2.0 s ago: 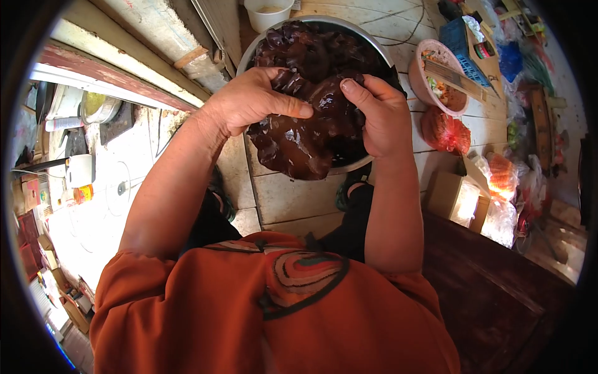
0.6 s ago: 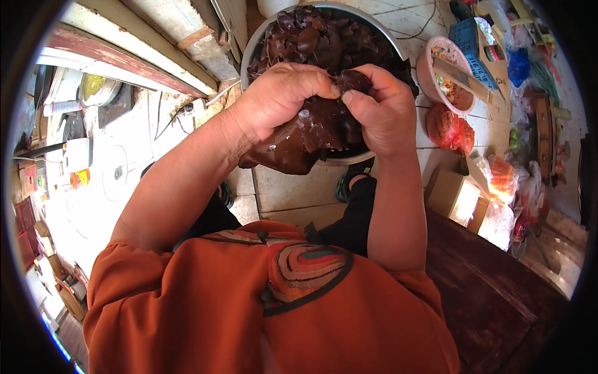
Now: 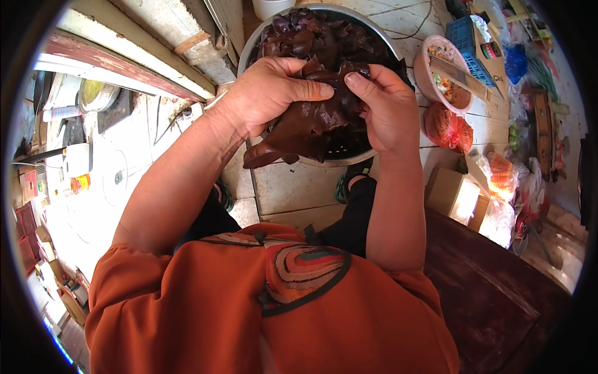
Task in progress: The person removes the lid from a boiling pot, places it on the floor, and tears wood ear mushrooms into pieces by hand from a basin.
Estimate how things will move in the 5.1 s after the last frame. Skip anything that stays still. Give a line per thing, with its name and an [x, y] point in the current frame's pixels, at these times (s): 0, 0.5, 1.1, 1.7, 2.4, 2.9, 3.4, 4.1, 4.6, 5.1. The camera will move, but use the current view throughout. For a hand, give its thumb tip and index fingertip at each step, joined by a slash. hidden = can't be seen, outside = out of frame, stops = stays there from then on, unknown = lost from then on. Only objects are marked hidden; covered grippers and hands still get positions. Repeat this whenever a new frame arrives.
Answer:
large brown wood ear mushroom: [310, 114] [296, 98] [307, 113] [318, 120] [318, 125] [312, 132] [311, 122] [314, 119] [311, 110] [298, 104]
left hand: [331, 93]/[335, 81] [313, 56]/[317, 51] [329, 94]/[326, 72] [330, 104]/[321, 85] [329, 94]/[329, 96] [327, 90]/[331, 95] [320, 79]/[326, 86] [330, 95]/[328, 87] [321, 74]/[321, 71] [313, 64]/[315, 62]
right hand: [351, 75]/[350, 70] [377, 65]/[374, 61] [361, 72]/[367, 68] [347, 81]/[345, 80] [338, 96]/[338, 87] [337, 101]/[336, 93] [337, 91]/[332, 77] [347, 80]/[346, 69] [381, 70]/[380, 61] [361, 65]/[380, 46]

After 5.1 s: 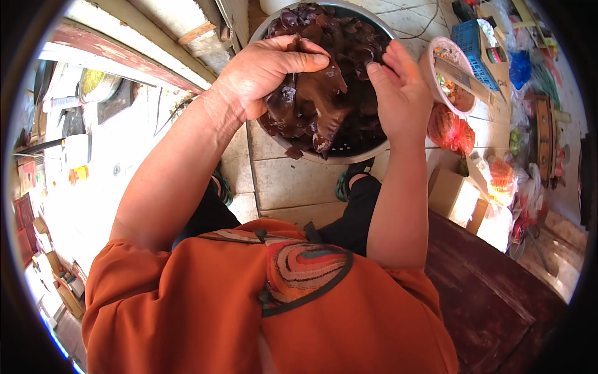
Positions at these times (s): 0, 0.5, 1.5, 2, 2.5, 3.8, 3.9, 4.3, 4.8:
large brown wood ear mushroom: [306, 99] [330, 104] [328, 126] [342, 111] [333, 114] [326, 119] stops
left hand: [324, 60]/[325, 57] [324, 102]/[333, 81] [337, 108]/[344, 98] [345, 92]/[348, 83] [341, 80]/[340, 80] [336, 89]/[335, 82] [335, 80]/[336, 79] [332, 74]/[339, 75] [337, 92]/[332, 83]
right hand: [371, 63]/[391, 45] [362, 80]/[359, 75] [365, 90]/[367, 64] [368, 83]/[361, 73] [349, 91]/[353, 80] [349, 87]/[345, 80] [351, 82]/[349, 73] [360, 78]/[359, 67] [354, 90]/[344, 85]

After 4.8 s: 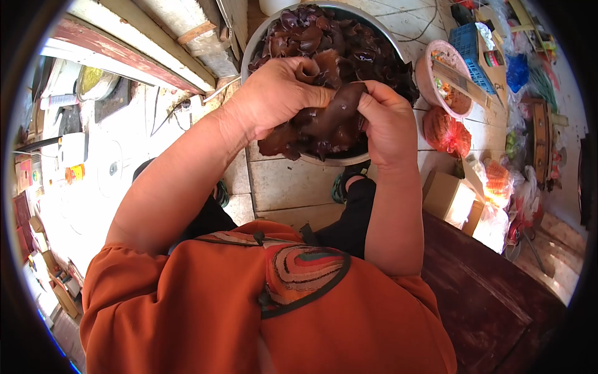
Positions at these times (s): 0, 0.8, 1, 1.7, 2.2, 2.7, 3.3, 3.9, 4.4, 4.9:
large brown wood ear mushroom: [324, 116] [326, 109] [324, 112] [319, 102] [303, 90] [315, 121] [315, 128] [321, 114] [324, 121] [324, 111]
left hand: [337, 94]/[332, 85] [339, 89]/[333, 78] [333, 100]/[326, 85] [325, 77]/[325, 69] [294, 74]/[308, 52] [331, 86]/[333, 78] [326, 82]/[331, 85] [325, 75]/[329, 77] [339, 91]/[334, 85] [335, 73]/[336, 79]
right hand: [354, 92]/[344, 87] [364, 88]/[354, 78] [353, 93]/[345, 85] [390, 79]/[386, 69] [383, 68]/[398, 52] [344, 83]/[345, 74] [337, 94]/[341, 89] [346, 90]/[343, 77] [354, 79]/[354, 71] [366, 83]/[353, 80]

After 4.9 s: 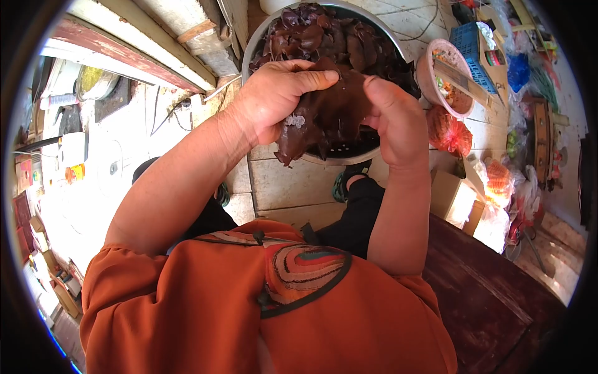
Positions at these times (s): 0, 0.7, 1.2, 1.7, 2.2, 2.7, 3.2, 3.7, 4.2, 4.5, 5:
large brown wood ear mushroom: [325, 110] [330, 116] [324, 115] [322, 110] [296, 89] [319, 108] [323, 113] [318, 117] [317, 121] [316, 111] [319, 113]
left hand: [337, 73]/[338, 79] [343, 99]/[346, 96] [340, 110]/[342, 97] [333, 95]/[331, 85] [292, 69]/[307, 60] [323, 99]/[329, 82] [333, 89]/[331, 77] [326, 96]/[324, 97] [327, 88]/[330, 92] [330, 106]/[336, 90] [336, 82]/[338, 84]
right hand: [368, 83]/[355, 79] [368, 77]/[365, 73] [347, 94]/[346, 97] [375, 77]/[374, 73] [402, 67]/[404, 67] [342, 86]/[348, 72] [345, 88]/[343, 83] [335, 100]/[335, 95] [336, 103]/[338, 91] [340, 88]/[339, 81] [351, 78]/[349, 71]

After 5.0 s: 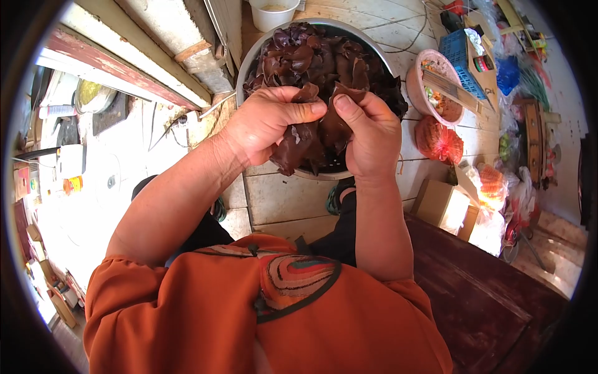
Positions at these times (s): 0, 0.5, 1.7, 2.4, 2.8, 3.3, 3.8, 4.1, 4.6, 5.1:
large brown wood ear mushroom: [308, 133] [312, 140] [303, 142] [304, 142] [305, 135] [309, 134] [312, 127] [292, 122] [302, 113] [310, 108]
left hand: [323, 104]/[326, 105] [327, 113]/[328, 108] [322, 110]/[328, 107] [317, 135]/[319, 122] [324, 115]/[325, 107] [322, 131]/[324, 115] [320, 109]/[321, 98] [316, 106]/[314, 97] [296, 101]/[311, 92] [314, 106]/[322, 77]
right hand: [337, 99]/[336, 92] [331, 113]/[330, 112] [340, 109]/[332, 105] [332, 114]/[329, 105] [335, 100]/[332, 95] [332, 109]/[329, 107] [358, 95]/[355, 88] [375, 90]/[372, 84] [358, 92]/[369, 85] [341, 111]/[339, 110]

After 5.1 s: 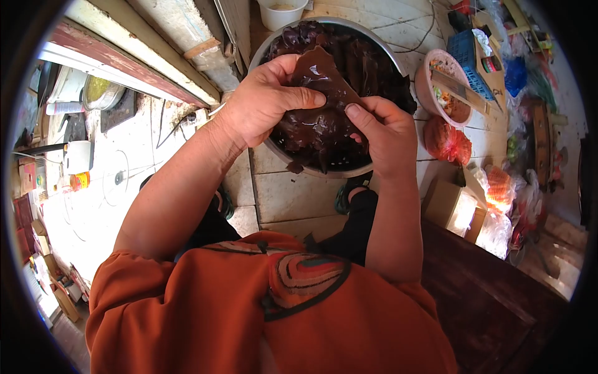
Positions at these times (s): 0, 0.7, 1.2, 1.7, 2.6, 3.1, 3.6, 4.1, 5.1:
large brown wood ear mushroom: [320, 105] [316, 124] [310, 147] [308, 144] [292, 127] [310, 128] [318, 129] [312, 121] [318, 110]
left hand: [324, 102]/[332, 73] [324, 105]/[326, 100] [314, 125]/[313, 128] [322, 109]/[326, 111] [314, 94]/[315, 97] [317, 114]/[326, 92] [319, 116]/[326, 100] [318, 95]/[324, 70] [322, 96]/[334, 82]
right hand: [351, 108]/[349, 108] [348, 107]/[344, 99] [327, 130]/[329, 121] [328, 125]/[332, 117] [384, 93]/[385, 84] [333, 114]/[338, 89] [338, 116]/[338, 109] [334, 114]/[335, 93] [349, 104]/[336, 89]

